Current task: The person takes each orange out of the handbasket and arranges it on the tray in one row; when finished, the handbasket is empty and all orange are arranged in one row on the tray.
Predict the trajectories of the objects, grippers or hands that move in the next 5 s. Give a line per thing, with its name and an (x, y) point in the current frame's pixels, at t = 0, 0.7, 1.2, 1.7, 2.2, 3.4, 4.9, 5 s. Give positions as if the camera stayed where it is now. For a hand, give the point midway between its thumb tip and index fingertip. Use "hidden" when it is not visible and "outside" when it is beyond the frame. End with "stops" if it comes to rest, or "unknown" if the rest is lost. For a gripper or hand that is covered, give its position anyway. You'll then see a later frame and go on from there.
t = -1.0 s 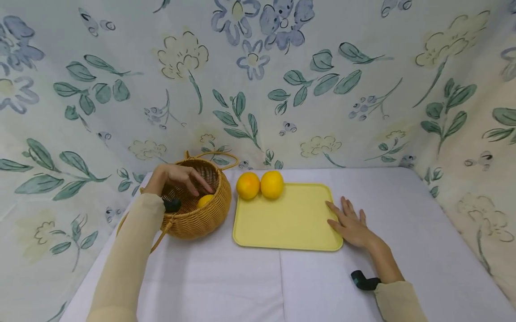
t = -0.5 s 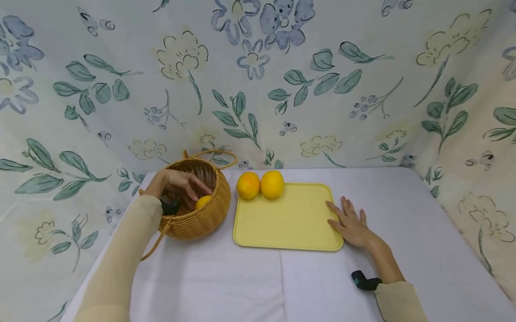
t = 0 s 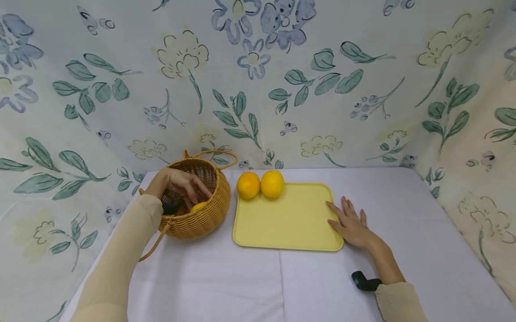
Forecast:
left hand: (207, 202) (201, 206) stops

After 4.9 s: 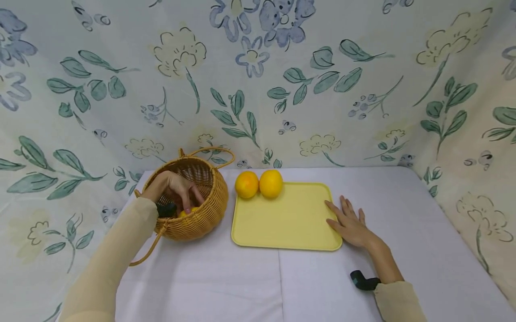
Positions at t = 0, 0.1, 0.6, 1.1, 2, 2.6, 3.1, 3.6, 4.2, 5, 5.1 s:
orange: (189, 213) (189, 212) (190, 201) (195, 192) (195, 185) (185, 176) (215, 163) (271, 167) (302, 184) stops
left hand: (200, 213) (200, 212) (198, 196) (202, 185) (204, 178) (192, 167) (217, 156) (276, 160) (311, 180) (308, 184) (308, 183)

